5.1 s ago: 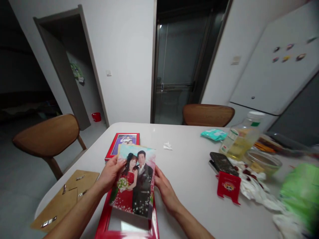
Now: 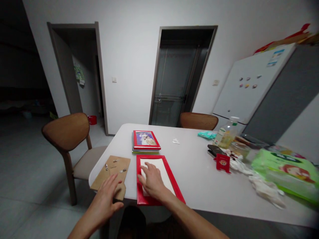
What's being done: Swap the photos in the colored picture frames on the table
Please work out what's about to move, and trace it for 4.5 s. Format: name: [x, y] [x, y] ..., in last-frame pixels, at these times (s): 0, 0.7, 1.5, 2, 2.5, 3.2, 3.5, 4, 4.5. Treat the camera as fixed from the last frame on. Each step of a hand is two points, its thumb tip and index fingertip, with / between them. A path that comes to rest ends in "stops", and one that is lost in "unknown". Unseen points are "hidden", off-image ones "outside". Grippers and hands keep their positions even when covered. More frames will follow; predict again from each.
brown backing board with stand: [112, 174] [105, 175] [159, 177] [152, 174] stops
left hand: [119, 204]/[123, 184] [108, 191]/[109, 173] [162, 209]/[155, 181] [143, 202]/[148, 188] [141, 200]/[146, 182] [146, 201]/[146, 182] [146, 202]/[146, 185] [146, 202]/[146, 181] [146, 203]/[145, 184]
right hand: [139, 175]/[140, 168] [119, 189]/[110, 180] [182, 187]/[167, 179] [164, 195]/[159, 184] [154, 204]/[149, 194] [162, 174]/[160, 175] [159, 174]/[158, 173] [143, 172]/[140, 172] [149, 163]/[148, 163]

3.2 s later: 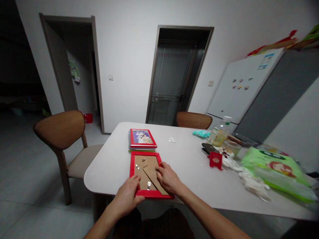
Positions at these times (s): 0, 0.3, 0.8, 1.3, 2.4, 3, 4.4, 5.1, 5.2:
red picture frame: [149, 173] [149, 173] [149, 173] [149, 173] [149, 170] [180, 161] [188, 169] stops
photo of couple with red dress: hidden hidden hidden hidden hidden [179, 160] [188, 168] stops
red picture frame: [143, 138] [143, 138] [143, 138] [143, 138] [143, 138] [143, 138] [142, 141] [153, 168] [152, 173]
left hand: [142, 198]/[142, 179] [142, 198]/[142, 182] [142, 199]/[142, 179] [142, 200]/[141, 182] [149, 197]/[153, 184] [169, 171]/[164, 158] [136, 147]/[137, 148] [162, 187]/[167, 173] [164, 192]/[169, 179]
right hand: [157, 172]/[156, 173] [155, 171]/[154, 171] [140, 169]/[136, 169] [146, 160]/[144, 160] [163, 155]/[162, 155] [189, 161]/[188, 155] [143, 152]/[141, 150] [166, 157]/[162, 149] [165, 163]/[162, 153]

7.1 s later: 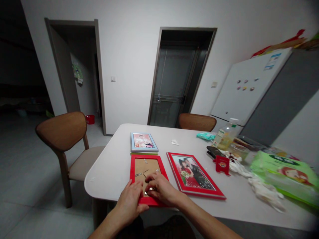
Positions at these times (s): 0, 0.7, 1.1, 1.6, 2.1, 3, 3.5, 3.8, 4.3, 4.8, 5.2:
red picture frame: [150, 179] [149, 179] [151, 180] [151, 180] [151, 180] [154, 178] stops
purple wedding photo with cream backing paper: hidden hidden hidden hidden hidden [153, 177] [153, 169] [132, 169] [133, 175] [134, 173] [136, 157]
brown backing board with stand: [149, 178] [148, 178] [148, 178] [150, 177] [146, 172] [114, 176] stops
left hand: [147, 210]/[146, 192] [146, 210]/[146, 188] [146, 211]/[145, 187] [144, 208]/[144, 185] [134, 176]/[134, 165] [114, 175]/[113, 164] [163, 187]/[169, 173] [123, 173]/[124, 164] [122, 184]/[122, 177] [135, 197]/[136, 177] [134, 167]/[136, 160]
right hand: [151, 192]/[146, 194] [143, 166]/[142, 166] [145, 166]/[142, 163] [152, 181]/[151, 174] [146, 172]/[144, 164] [166, 170]/[166, 157] [163, 163]/[165, 153] [168, 168]/[168, 159] [166, 171]/[164, 169] [143, 171]/[146, 158] [149, 156]/[149, 153]

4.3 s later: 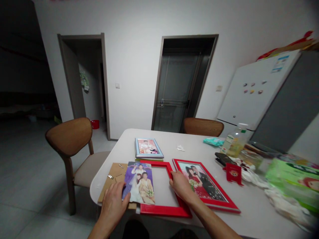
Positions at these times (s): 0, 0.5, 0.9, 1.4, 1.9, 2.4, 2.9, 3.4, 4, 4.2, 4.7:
purple wedding photo with cream backing paper: [139, 183] [139, 181] [142, 164] [168, 182] [162, 182] [161, 183] [160, 185] [160, 185] [160, 185] hidden hidden
brown backing board with stand: [117, 182] [117, 182] [117, 182] [117, 182] [117, 182] [117, 182] [117, 182] [119, 184] [144, 178] [160, 184] [158, 183]
left hand: [127, 192]/[127, 185] [141, 206]/[142, 184] [140, 174]/[142, 167] [151, 192]/[148, 176] [152, 204]/[152, 186] [152, 208]/[152, 188] [154, 205]/[155, 192] [108, 208]/[110, 189] [135, 197]/[134, 180] [154, 204]/[152, 187] [157, 212]/[155, 194]
right hand: [172, 179]/[170, 177] [149, 178]/[151, 165] [155, 163]/[155, 159] [173, 172]/[168, 165] [168, 172]/[163, 167] [167, 171]/[165, 172] [166, 176]/[169, 174] [118, 201]/[123, 187] [151, 188]/[146, 175] [170, 195]/[163, 183] [166, 195]/[161, 188]

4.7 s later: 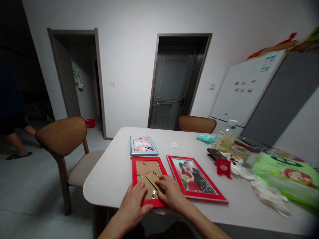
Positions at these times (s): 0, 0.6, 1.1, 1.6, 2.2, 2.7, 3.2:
left hand: [150, 207]/[148, 191] [149, 210]/[147, 192] [148, 210]/[147, 193] [148, 212]/[146, 192] [147, 213]/[146, 195] [148, 213]/[146, 200] [147, 215]/[146, 191]
right hand: [159, 191]/[155, 184] [155, 205]/[150, 202] [156, 173]/[157, 177] [161, 171]/[161, 173] [163, 174]/[161, 175] [144, 175]/[142, 177] [141, 172]/[140, 174]

